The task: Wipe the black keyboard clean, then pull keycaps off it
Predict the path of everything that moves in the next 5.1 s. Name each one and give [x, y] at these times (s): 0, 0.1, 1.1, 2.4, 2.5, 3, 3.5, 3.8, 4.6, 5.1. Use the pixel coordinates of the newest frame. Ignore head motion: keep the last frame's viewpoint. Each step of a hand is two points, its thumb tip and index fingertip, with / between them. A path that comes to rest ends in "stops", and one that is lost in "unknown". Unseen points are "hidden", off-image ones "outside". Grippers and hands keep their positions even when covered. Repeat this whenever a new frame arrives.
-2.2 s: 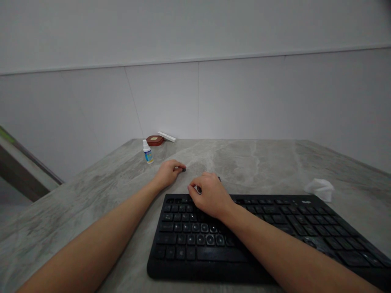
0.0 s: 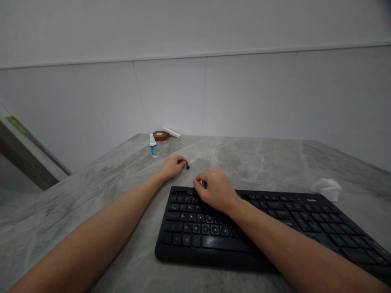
left hand: [189, 163]/[188, 161] [189, 162]/[187, 161] [193, 167]/[192, 165] [192, 166]/[191, 163] [193, 166]/[191, 163] [192, 165]/[191, 163] [186, 159]/[185, 157] [178, 174]/[180, 173] [187, 189]/[186, 193] [187, 190]/[188, 193]
right hand: [196, 181]/[195, 187] [195, 181]/[195, 187] [196, 181]/[195, 187] [197, 180]/[196, 187] [197, 180]/[196, 187] [197, 180]/[196, 187] [195, 183]/[195, 189] [193, 187]/[193, 192] [191, 190]/[195, 198] [190, 190]/[195, 197]

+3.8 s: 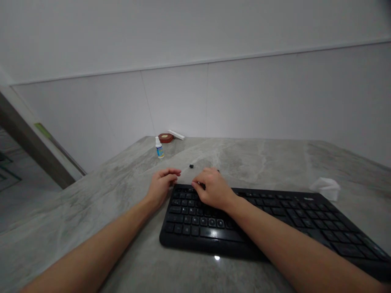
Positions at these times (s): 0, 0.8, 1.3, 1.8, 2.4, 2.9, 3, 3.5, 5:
left hand: [181, 173]/[183, 172] [188, 187]/[187, 190] [188, 187]/[189, 190] [188, 187]/[191, 189] [192, 190]/[196, 189] [190, 189]/[196, 189] [190, 189]/[196, 189] [191, 188]/[195, 188] [185, 180]/[185, 180]
right hand: [194, 185]/[194, 189] [192, 188]/[196, 195] [191, 188]/[195, 194] [193, 185]/[194, 190] [193, 184]/[193, 190] [194, 186]/[195, 193] [193, 188]/[195, 194] [193, 185]/[194, 193] [200, 177]/[199, 181]

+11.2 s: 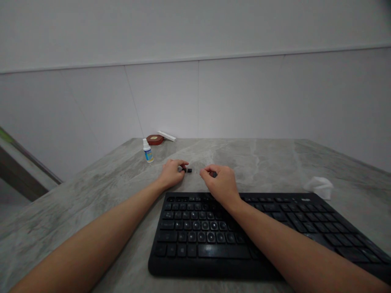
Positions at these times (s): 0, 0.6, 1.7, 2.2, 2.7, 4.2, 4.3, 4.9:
dark metal prying tool: [214, 174] [211, 177] [209, 183] [211, 183] [211, 177] [205, 190] [204, 190] [212, 191]
left hand: [189, 169]/[188, 165] [167, 163]/[169, 165] [189, 196]/[189, 202] [188, 196]/[187, 203] [188, 197]/[185, 205] [191, 198]/[197, 198] stops
right hand: [203, 170]/[201, 178] [199, 174]/[197, 179] [191, 195]/[193, 203] [191, 195]/[195, 204] [194, 199]/[195, 204] [191, 191]/[190, 195] [191, 190]/[191, 195] [193, 192]/[194, 202]

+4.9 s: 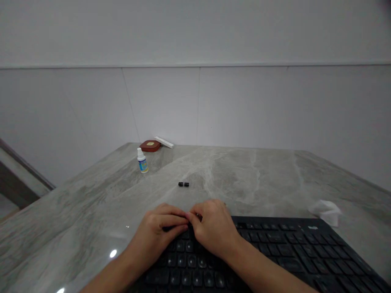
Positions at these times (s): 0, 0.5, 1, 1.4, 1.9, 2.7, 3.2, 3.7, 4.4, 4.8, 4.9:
dark metal prying tool: [211, 212] [218, 215] [218, 215] [214, 214] [207, 219] stops
right hand: [189, 214]/[190, 225] [192, 223]/[191, 232] [193, 220]/[193, 230] [191, 216]/[192, 224] [191, 219]/[193, 231] [192, 219]/[194, 232] stops

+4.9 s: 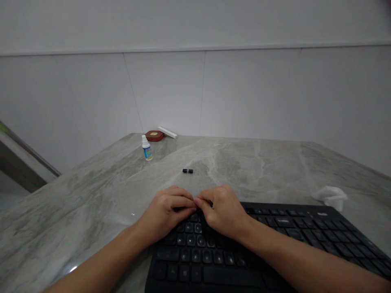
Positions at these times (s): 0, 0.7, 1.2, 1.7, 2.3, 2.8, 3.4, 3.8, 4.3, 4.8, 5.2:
small black keycap: hidden hidden hidden [202, 205] [195, 200] [193, 196] [196, 198] [198, 190] [198, 191] [201, 190] [212, 178]
dark metal prying tool: [211, 203] [210, 204] [219, 199] [218, 197] [211, 200] [215, 201] [216, 201] [217, 199] [218, 201] [215, 224] [216, 219]
left hand: [195, 207]/[200, 210] [195, 207]/[199, 211] [194, 207]/[203, 207] [193, 206]/[200, 206] [193, 201]/[203, 194] [190, 198]/[198, 193] [192, 202]/[200, 194] [194, 205]/[199, 202] [196, 209]/[203, 206] [200, 215]/[205, 220] [200, 214]/[203, 221]
right hand: [198, 201]/[201, 214] [198, 200]/[202, 214] [205, 193]/[211, 207] [207, 191]/[211, 202] [200, 203]/[194, 200] [202, 200]/[193, 193] [201, 200]/[196, 195] [201, 194]/[196, 189] [202, 196]/[197, 191] [204, 193]/[200, 190] [213, 180]/[212, 178]

